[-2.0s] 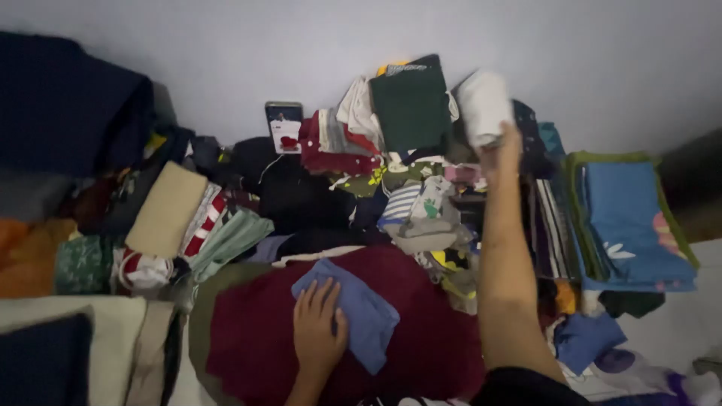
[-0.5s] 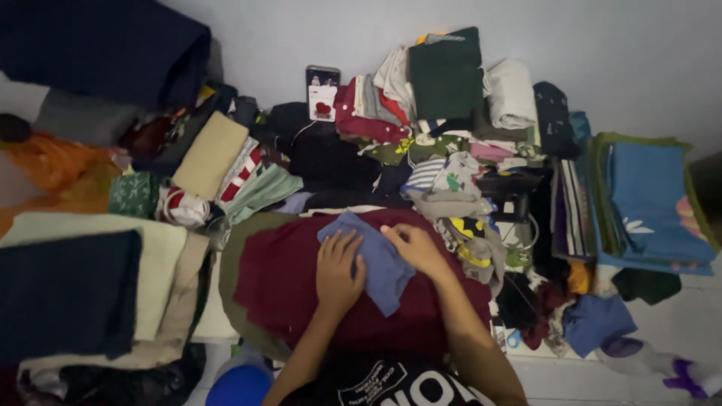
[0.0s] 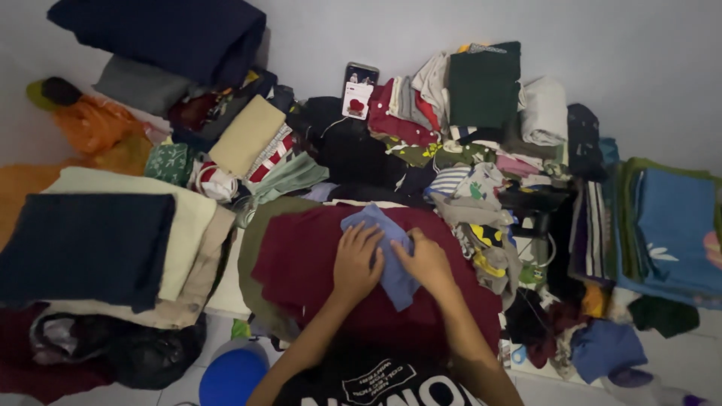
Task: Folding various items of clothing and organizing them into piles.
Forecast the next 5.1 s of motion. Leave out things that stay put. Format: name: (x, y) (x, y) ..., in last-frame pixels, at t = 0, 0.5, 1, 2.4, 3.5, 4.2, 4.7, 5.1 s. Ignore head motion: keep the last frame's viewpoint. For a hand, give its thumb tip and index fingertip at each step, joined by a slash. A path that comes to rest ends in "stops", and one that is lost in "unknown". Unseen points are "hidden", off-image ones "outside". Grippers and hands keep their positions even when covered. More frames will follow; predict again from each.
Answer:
right hand: (390, 247)/(408, 237) (405, 236)/(407, 234) stops

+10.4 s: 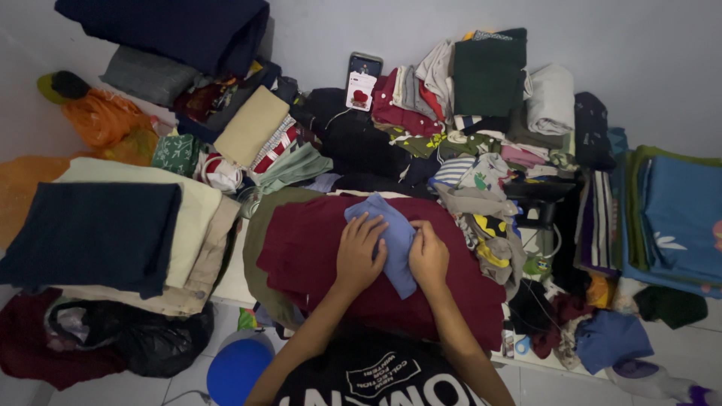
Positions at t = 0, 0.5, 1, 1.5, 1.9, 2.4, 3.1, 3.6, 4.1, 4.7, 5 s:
small folded light blue garment: (389, 238) (389, 238) (389, 238) (389, 238) (389, 238) (394, 242) (393, 241) (401, 210) (394, 175) stops
left hand: (383, 242)/(385, 224) (383, 242)/(385, 224) (383, 241)/(385, 224) (383, 242)/(384, 224) (383, 242)/(384, 225) (378, 244)/(380, 226) (375, 246)/(374, 227) (374, 244)/(364, 220) (410, 273)/(406, 237) (472, 368)/(489, 348) (449, 323)/(464, 308)
right hand: (420, 229)/(412, 224) (419, 229)/(413, 224) (420, 229)/(412, 223) (410, 226)/(411, 224) (409, 228)/(411, 224) (425, 224)/(412, 233) (395, 262)/(394, 239) (414, 219)/(405, 208) (404, 179)/(396, 174) stops

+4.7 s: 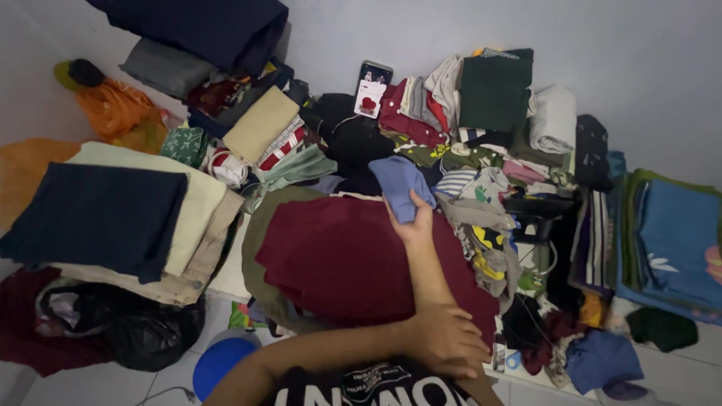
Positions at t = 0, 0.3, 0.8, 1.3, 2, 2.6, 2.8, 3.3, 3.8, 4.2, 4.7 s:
left hand: (471, 377)/(488, 358) (451, 331)/(466, 317) (436, 267)/(446, 256) (437, 298)/(444, 261) (439, 316)/(442, 261) (433, 301)/(442, 266) (432, 291)/(443, 268) (430, 295)/(442, 270) (431, 288)/(441, 269) (429, 292)/(440, 271) (434, 300)/(440, 270)

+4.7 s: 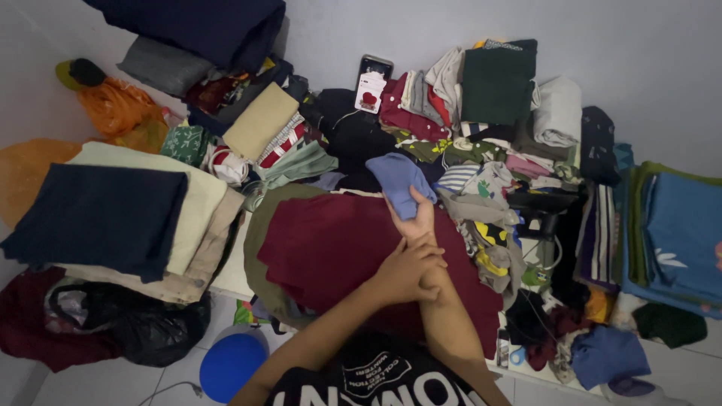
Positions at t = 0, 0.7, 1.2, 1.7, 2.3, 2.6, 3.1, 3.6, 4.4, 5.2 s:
left hand: (436, 297)/(443, 267) (431, 272)/(443, 264) (419, 301)/(435, 279) (412, 313)/(430, 304) (428, 338)/(462, 325) (440, 359)/(466, 356) (428, 349)/(444, 314) (421, 358)/(427, 330) (436, 360)/(437, 328) (433, 365)/(436, 332)

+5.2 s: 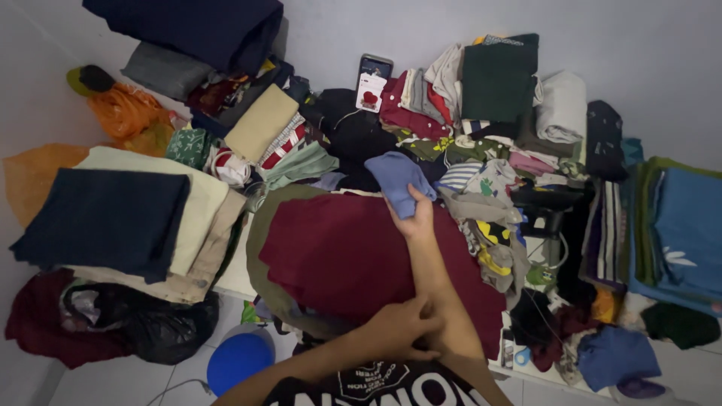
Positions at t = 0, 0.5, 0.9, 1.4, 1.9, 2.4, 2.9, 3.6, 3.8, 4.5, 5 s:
left hand: (434, 358)/(438, 326) (439, 354)/(427, 330) (437, 355)/(423, 334) (438, 354)/(416, 332) (438, 354)/(417, 331) (437, 356)/(414, 334) (437, 355)/(415, 332) (435, 345)/(423, 311) (433, 331)/(433, 287) (435, 328)/(429, 298) (434, 330)/(422, 316)

